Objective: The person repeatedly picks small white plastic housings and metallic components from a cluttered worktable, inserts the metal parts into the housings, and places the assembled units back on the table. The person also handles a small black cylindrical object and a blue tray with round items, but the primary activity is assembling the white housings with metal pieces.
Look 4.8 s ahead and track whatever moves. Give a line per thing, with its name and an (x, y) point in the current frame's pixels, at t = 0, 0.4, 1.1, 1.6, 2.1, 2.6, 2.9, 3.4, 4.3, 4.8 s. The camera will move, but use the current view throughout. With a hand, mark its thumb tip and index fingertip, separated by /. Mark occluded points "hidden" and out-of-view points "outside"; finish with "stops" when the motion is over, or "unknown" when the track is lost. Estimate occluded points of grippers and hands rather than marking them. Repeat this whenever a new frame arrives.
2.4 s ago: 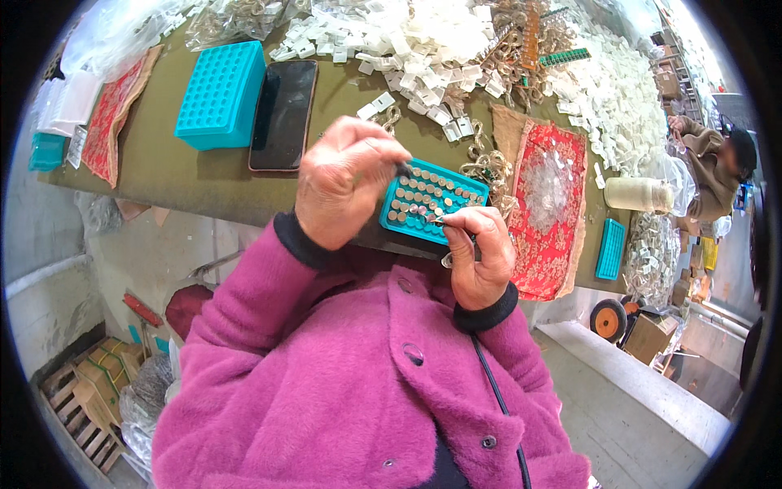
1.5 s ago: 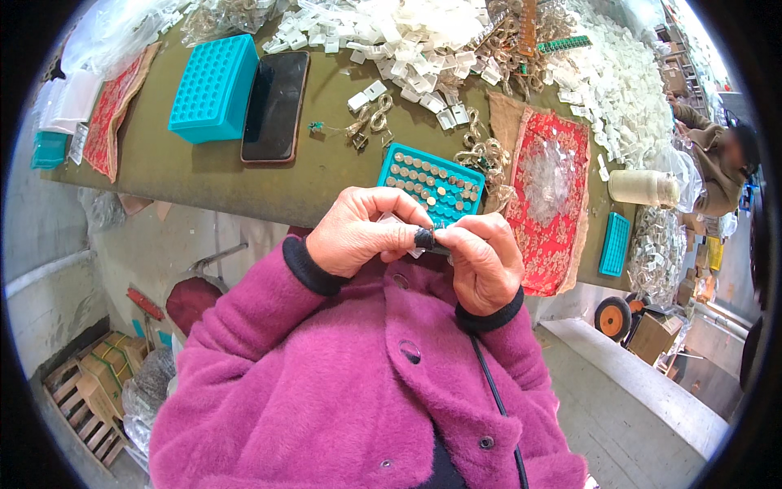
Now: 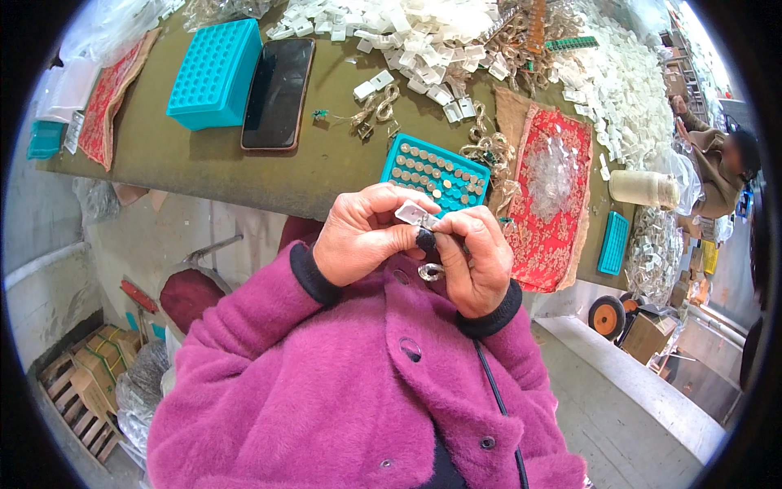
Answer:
small white hinged plastic housing: (417, 216) (420, 215) (416, 209) (412, 206) (418, 216) (415, 225) (414, 223) (379, 220) (421, 229) (429, 246)
coiled LED wire with circuit board: (430, 270) (427, 267) (427, 260) (431, 247) (465, 250) (469, 243) (451, 235) (421, 223) hidden hidden
left hand: (422, 233)/(432, 201) (422, 231)/(432, 204) (419, 224)/(429, 198) (419, 222)/(429, 194) (418, 231)/(431, 201) (419, 239)/(426, 210) (408, 233)/(426, 217) (382, 233)/(396, 215) (409, 253)/(423, 227) (419, 265)/(432, 246)
right hand: (438, 235)/(443, 222) (439, 233)/(448, 221) (437, 231)/(442, 211) (435, 233)/(447, 225) (445, 236)/(453, 228) (446, 235)/(445, 239) (445, 238)/(442, 245) (440, 201)/(450, 180) (429, 240)/(429, 242) (438, 255)/(442, 248)

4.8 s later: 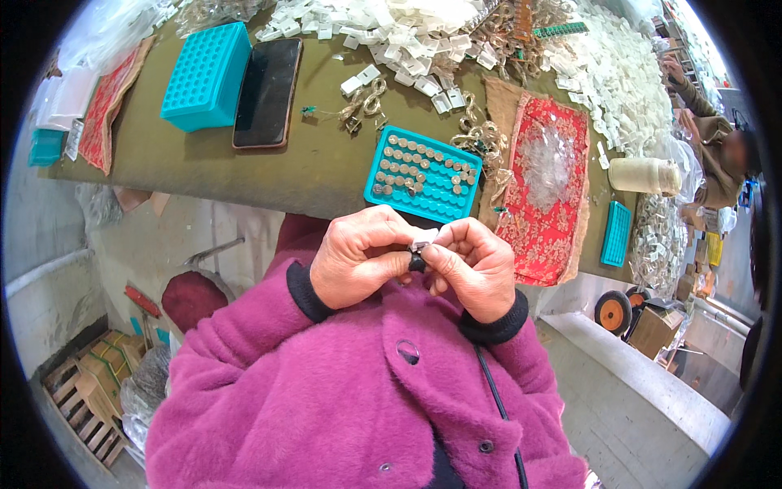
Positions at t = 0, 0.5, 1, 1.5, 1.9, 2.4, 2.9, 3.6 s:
small white hinged plastic housing: (422, 238) (406, 211) (412, 225) (407, 229) (415, 238) (420, 243) (417, 240) (413, 235)
coiled LED wire with circuit board: hidden (423, 232) (424, 246) (424, 261) (418, 292) (444, 287) (440, 276) (434, 262)
left hand: (411, 258)/(424, 238) (402, 232)/(418, 212) (401, 245)/(411, 223) (404, 256)/(417, 240) (407, 260)/(420, 222) (400, 245)/(415, 226) (401, 259)/(422, 244) (404, 244)/(414, 226)
right hand: (431, 247)/(435, 240) (460, 201)/(463, 192) (423, 240)/(425, 247) (439, 237)/(440, 232) (427, 254)/(411, 264) (433, 242)/(420, 256) (421, 265)/(421, 267) (529, 207)/(535, 202)

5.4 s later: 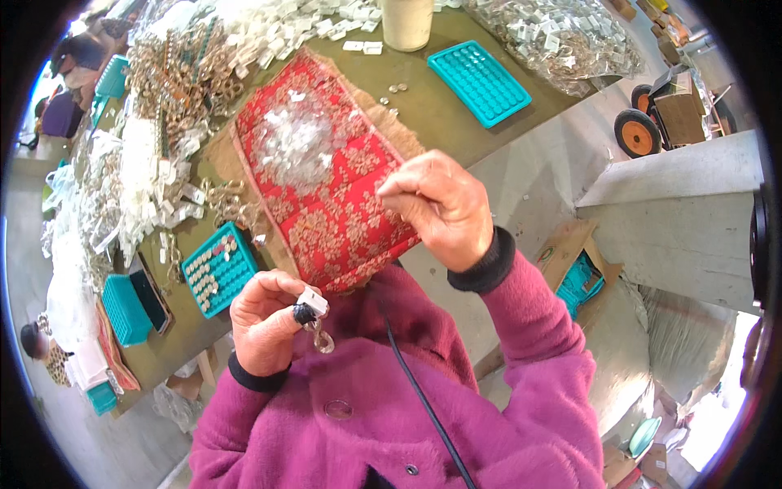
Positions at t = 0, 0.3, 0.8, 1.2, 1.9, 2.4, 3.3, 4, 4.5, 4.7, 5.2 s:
small white hinged plastic housing: (313, 302) (369, 252) (408, 255) (402, 270) (320, 316) (245, 328) hidden hidden hidden hidden hidden
coiled LED wire with circuit board: (321, 339) (360, 296) (391, 295) (370, 308) (299, 350) (245, 368) hidden hidden hidden hidden hidden
coiled LED wire with circuit board: (174, 253) (174, 253) (174, 253) (174, 253) (174, 253) (174, 253) (187, 247) (163, 289) (207, 332) (219, 338) (238, 343)
left hand: (301, 312)/(294, 289) (354, 258)/(358, 233) (389, 261)/(400, 237) (387, 271)/(397, 251) (308, 318)/(317, 303) (238, 330)/(243, 307) (194, 280)/(184, 270) (175, 304)/(160, 298) (211, 340)/(194, 337) (225, 347)/(208, 341) (241, 355)/(223, 345)
right hand: (389, 198)/(385, 190) (421, 232)/(427, 223) (422, 251)/(430, 242) (414, 267)/(422, 258) (337, 319)/(333, 304) (255, 333)/(245, 319) (201, 249)/(205, 238) (167, 289)/(143, 281) (213, 330)/(210, 324) (224, 337)/(218, 331) (248, 342)/(235, 333)

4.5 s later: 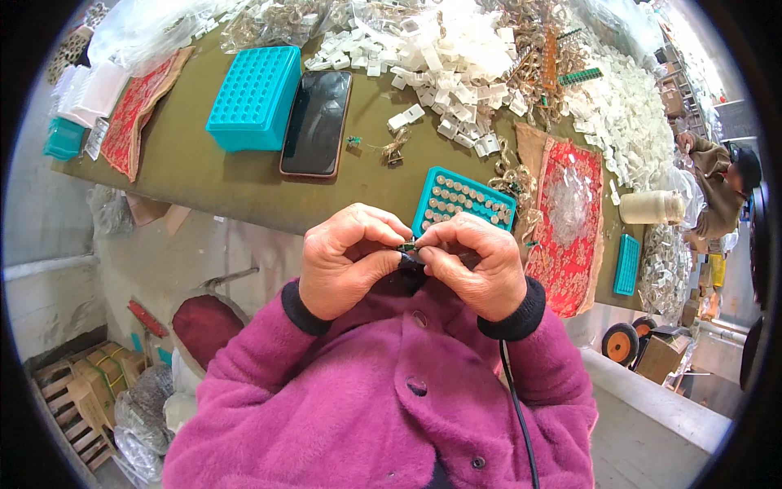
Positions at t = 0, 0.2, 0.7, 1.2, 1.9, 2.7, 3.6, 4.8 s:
small white hinged plastic housing: (406, 117) (406, 117) (406, 117) (414, 113) (432, 278) (393, 268) (375, 259) (434, 286)
coiled LED wire with circuit board: (409, 248) (416, 265) (440, 289) (467, 286) (452, 286) hidden hidden hidden
left hand: (400, 257)/(398, 241) (403, 275)/(408, 259) (432, 301)/(444, 285) (400, 112)/(399, 105) (436, 293)/(440, 262) (395, 280)/(402, 254) (383, 273)/(387, 245) (431, 297)/(444, 277)
right hand: (426, 256)/(428, 247) (430, 271)/(431, 262) (444, 294)/(445, 279) (469, 291)/(473, 282) (453, 292)/(464, 279) (416, 278)/(415, 264) (407, 271)/(390, 253) (464, 296)/(458, 296)

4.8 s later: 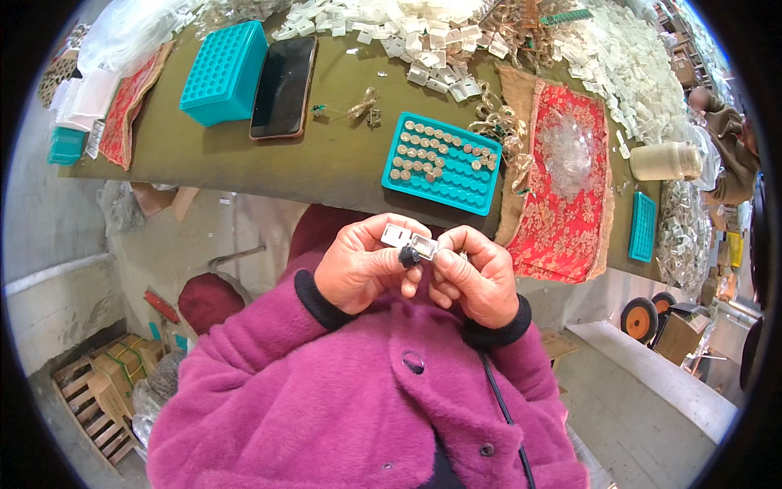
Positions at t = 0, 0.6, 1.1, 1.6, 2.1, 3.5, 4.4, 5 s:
small white hinged plastic housing: (409, 241) (389, 213) (403, 207) (422, 211) (433, 220) (411, 217) (415, 231) (432, 242)
coiled LED wire with circuit board: hidden (429, 222) (428, 217) (432, 224) (442, 234) (439, 229) (433, 247) (430, 246)
silver button cell battery: hidden hidden hidden hidden hidden (463, 201) (433, 251) hidden
left hand: (402, 251)/(422, 232) (395, 229)/(406, 213) (402, 232)/(418, 208) (422, 244)/(435, 218) (433, 250)/(443, 224) (404, 238)/(421, 224) (417, 250)/(427, 225) (416, 262)/(431, 241)
right hand: (444, 252)/(438, 253) (480, 175)/(493, 149) (483, 174)/(486, 160) (435, 233)/(440, 210) (449, 238)/(451, 222) (468, 210)/(467, 198) (437, 257)/(435, 251) (434, 254)/(437, 265)

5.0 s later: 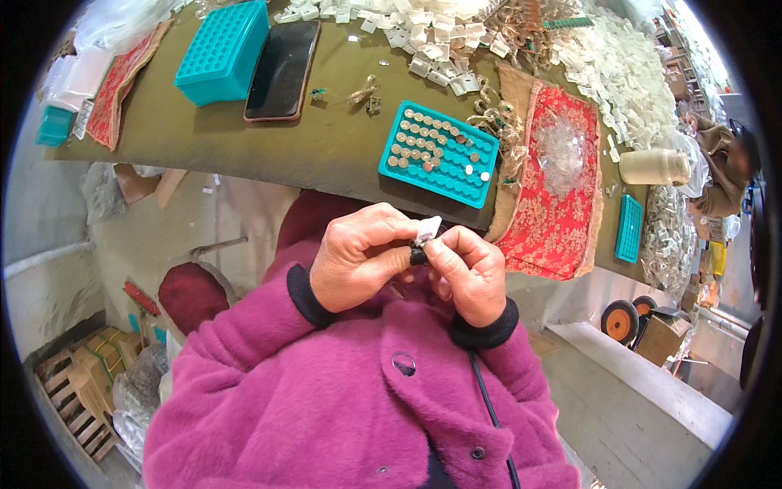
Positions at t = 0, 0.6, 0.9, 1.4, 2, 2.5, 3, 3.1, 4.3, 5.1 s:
small white hinged plastic housing: (426, 232) (406, 204) (411, 211) (419, 233) (393, 241) (414, 252) hidden hidden (422, 236) (404, 236)
coiled LED wire with circuit board: (425, 236) (422, 235) (421, 248) (418, 271) (414, 298) (440, 298) hidden hidden (433, 260) (413, 274)
silver button cell battery: (485, 176) (484, 180) (417, 221) hidden hidden hidden hidden hidden hidden hidden
left hand: (410, 253)/(427, 231) (388, 213)/(413, 201) (398, 226)/(417, 211) (402, 254)/(415, 237) (387, 259)/(399, 223) (393, 256)/(408, 237) (417, 269)/(433, 254) (420, 265)/(435, 251) (415, 255)/(411, 235) (395, 243)/(388, 217)
right hand: (428, 245)/(431, 257) (492, 186)/(495, 177) (423, 232)/(428, 219) (418, 252)/(432, 226) (404, 254)/(391, 264) (429, 259)/(417, 266) (431, 268)/(432, 276) (437, 267)/(436, 275) (550, 213)/(555, 209) (557, 212)/(561, 209)

